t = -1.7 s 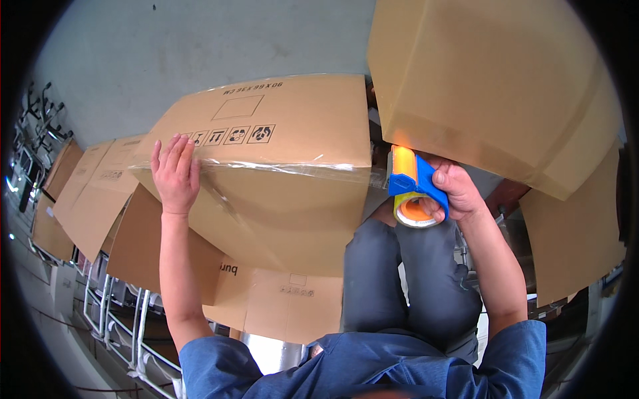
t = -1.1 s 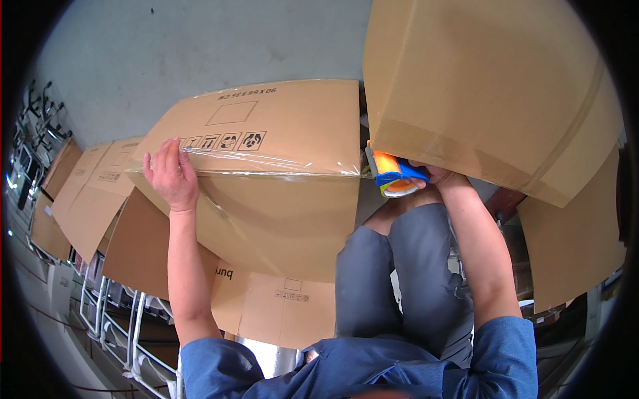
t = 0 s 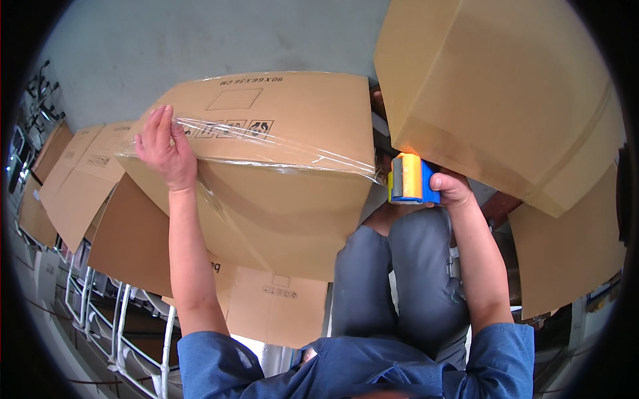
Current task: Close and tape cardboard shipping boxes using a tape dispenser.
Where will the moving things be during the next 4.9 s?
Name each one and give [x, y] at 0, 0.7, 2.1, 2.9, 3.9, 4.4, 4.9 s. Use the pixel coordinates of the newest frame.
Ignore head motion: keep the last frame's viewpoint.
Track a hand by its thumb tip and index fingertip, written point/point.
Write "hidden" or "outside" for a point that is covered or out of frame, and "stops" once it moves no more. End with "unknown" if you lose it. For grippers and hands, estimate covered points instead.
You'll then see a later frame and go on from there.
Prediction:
blue and orange tape dispenser: [411, 181] [419, 178] [409, 188] [466, 218] [343, 240] [368, 224] [391, 223]
large taped cardboard box: [262, 175] [257, 174] [246, 180] [264, 186] [252, 183] [252, 183] [286, 170]
left hand: [174, 120]/[171, 104] [189, 139]/[193, 126] [364, 187]/[369, 170] [261, 150]/[249, 133] [302, 210]/[309, 201] [112, 164]/[116, 166] [132, 148]/[138, 145]
right hand: [432, 181]/[408, 151] [435, 166]/[433, 145] [400, 194]/[416, 180] [465, 220]/[484, 216] [346, 279]/[373, 218] [372, 250]/[389, 224] [393, 250]/[413, 226]

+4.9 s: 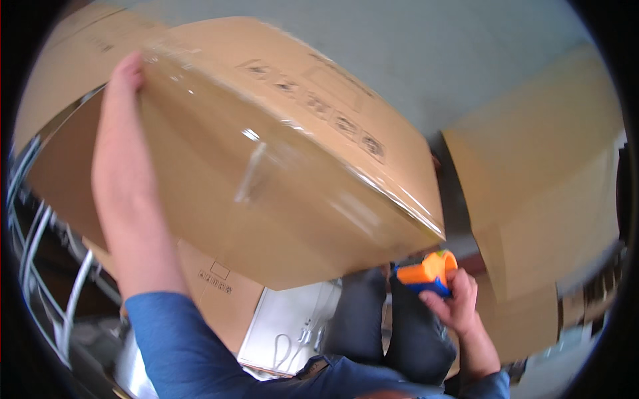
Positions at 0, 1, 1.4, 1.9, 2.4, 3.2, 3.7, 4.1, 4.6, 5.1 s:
blue and orange tape dispenser: [427, 274] [451, 250] [449, 321] [366, 370] [310, 342] [310, 307] [361, 284] [347, 264] [405, 296] [392, 319]
large taped cardboard box: [290, 165] [297, 167] [271, 163] [271, 163] [271, 163] [309, 165] [288, 180] [281, 165] [268, 155] [323, 216]
left hand: [144, 49]/[152, 49] [290, 61]/[255, 35] [438, 311]/[442, 288] [347, 366]/[360, 358] [294, 326]/[300, 324] [162, 120]/[168, 119] [159, 159]/[147, 158] [253, 262]/[249, 264] [261, 259]/[266, 259] [329, 291]/[336, 283]
right hand: [421, 296]/[445, 283] [446, 261]/[462, 262] [444, 326]/[449, 325] [361, 382]/[377, 367] [309, 354]/[325, 343] [305, 317]/[321, 312] [359, 290]/[370, 291] [339, 267]/[356, 267] [401, 300]/[413, 298] [388, 322]/[395, 321]

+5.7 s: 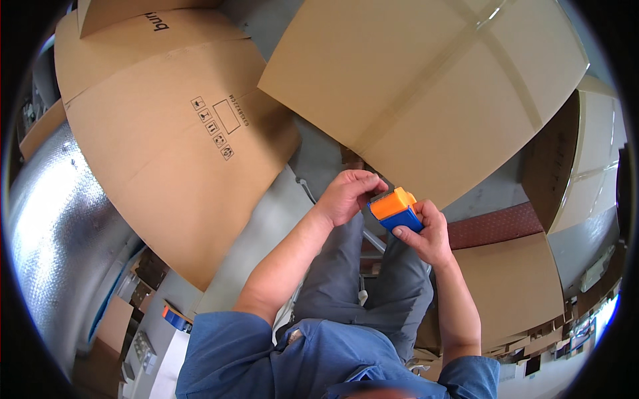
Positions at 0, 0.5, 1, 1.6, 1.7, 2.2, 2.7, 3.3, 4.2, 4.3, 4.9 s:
blue and orange tape dispenser: [395, 210] [353, 175] [345, 162] [439, 241] [441, 241] [434, 217] [415, 218] [391, 220] [372, 201] [362, 192] [392, 211]
large taped cardboard box: [429, 80] [429, 80] [412, 91] [390, 116] [389, 115] [378, 102] [420, 78] [408, 101] [399, 103] [399, 103] [379, 122]
left hand: [376, 180]/[381, 182] [258, 80]/[257, 84] [258, 78]/[254, 79] [248, 73]/[247, 75] [246, 73]/[245, 75] [238, 84]/[238, 75] [261, 96]/[256, 83] [306, 117]/[307, 110] [267, 109]/[268, 109] [254, 98]/[255, 97] [251, 81]/[255, 80]
right hand: [394, 229]/[410, 216] [350, 188]/[368, 184] [343, 173]/[360, 168] [436, 249]/[446, 248] [439, 250]/[449, 250] [423, 220]/[436, 223] [423, 216]/[440, 214] [389, 220]/[394, 225] [364, 215]/[376, 207] [353, 209]/[363, 203] [384, 218]/[391, 216]

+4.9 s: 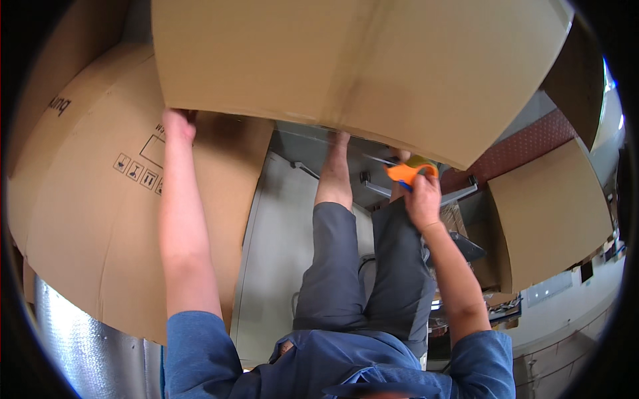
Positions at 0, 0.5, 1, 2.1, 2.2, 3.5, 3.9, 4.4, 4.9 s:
blue and orange tape dispenser: [411, 173] [479, 166] [481, 170] [348, 138] [349, 137] [445, 158] [466, 218] [479, 236] [531, 232]
large taped cardboard box: [349, 65] [368, 58] hidden hidden hidden hidden hidden hidden hidden
left hand: [176, 93]/[182, 88] [336, 145]/[327, 134] [409, 175]/[406, 163] [151, 82]/[157, 85] [155, 80]/[160, 83] [289, 229]/[289, 226] [280, 219]/[281, 214] [258, 203]/[260, 198] [396, 238]/[391, 233]
right hand: [404, 184]/[412, 180] [469, 178]/[479, 172] [476, 182]/[482, 180] [356, 159]/[375, 140] [355, 156]/[375, 138] [445, 167]/[451, 162] [462, 224]/[469, 222] [478, 237]/[481, 236] [533, 229]/[530, 231]

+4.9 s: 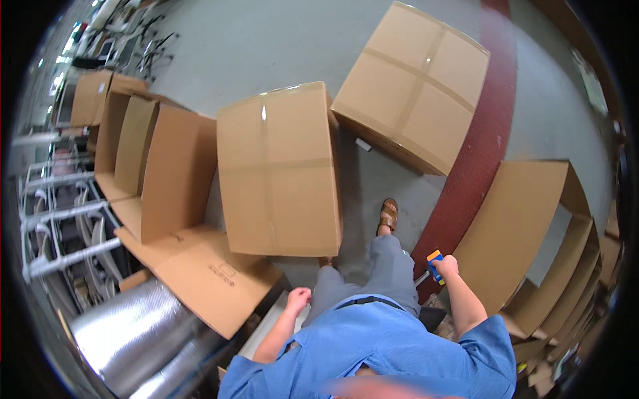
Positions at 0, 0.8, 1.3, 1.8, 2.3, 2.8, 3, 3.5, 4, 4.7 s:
blue and orange tape dispenser: [436, 265] [433, 164] [474, 83] [391, 51] outside outside outside [214, 34] [181, 81] [183, 84]
left hand: [308, 290]/[310, 291] [336, 232]/[337, 236] [289, 191]/[292, 194] [295, 163]/[299, 166] [285, 124]/[289, 124] [308, 109]/[313, 111] [268, 96]/[274, 100] [260, 102]/[265, 102] [241, 84]/[249, 82] [246, 78]/[252, 74]
right hand: [432, 263]/[437, 266] [428, 162]/[437, 157] [467, 81]/[475, 84] [385, 51]/[390, 50] outside outside outside [211, 40]/[217, 39] [173, 99]/[181, 91] [176, 96]/[180, 95]

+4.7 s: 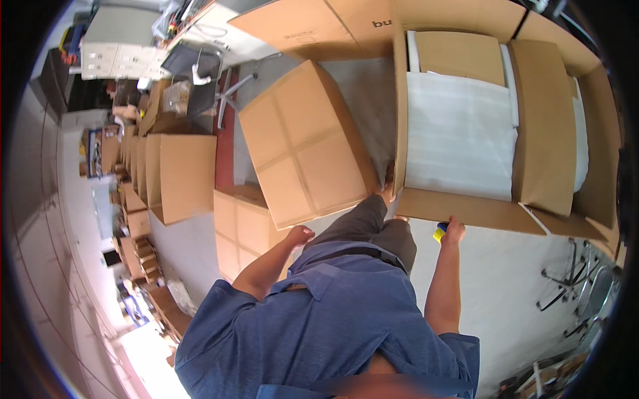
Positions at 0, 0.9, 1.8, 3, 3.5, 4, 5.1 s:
blue and orange tape dispenser: [441, 231] [455, 240] [454, 241] [441, 231] [443, 208] [433, 167] [448, 154]
cardboard box with white foam packing: [464, 125] [464, 125] [464, 125] [462, 117] [464, 102] [456, 88] [441, 104]
left hand: [313, 233]/[311, 237] [332, 210]/[331, 216] [319, 209]/[319, 214] [317, 135]/[318, 138] [351, 73]/[350, 68] [409, 0]/outside [418, 73]/[424, 73]
right hand: [452, 212]/[449, 214] [461, 219]/[459, 221] [461, 221]/[459, 221] [452, 214]/[446, 219] [438, 183]/[442, 193] [418, 143]/[437, 155] [429, 143]/[430, 149]

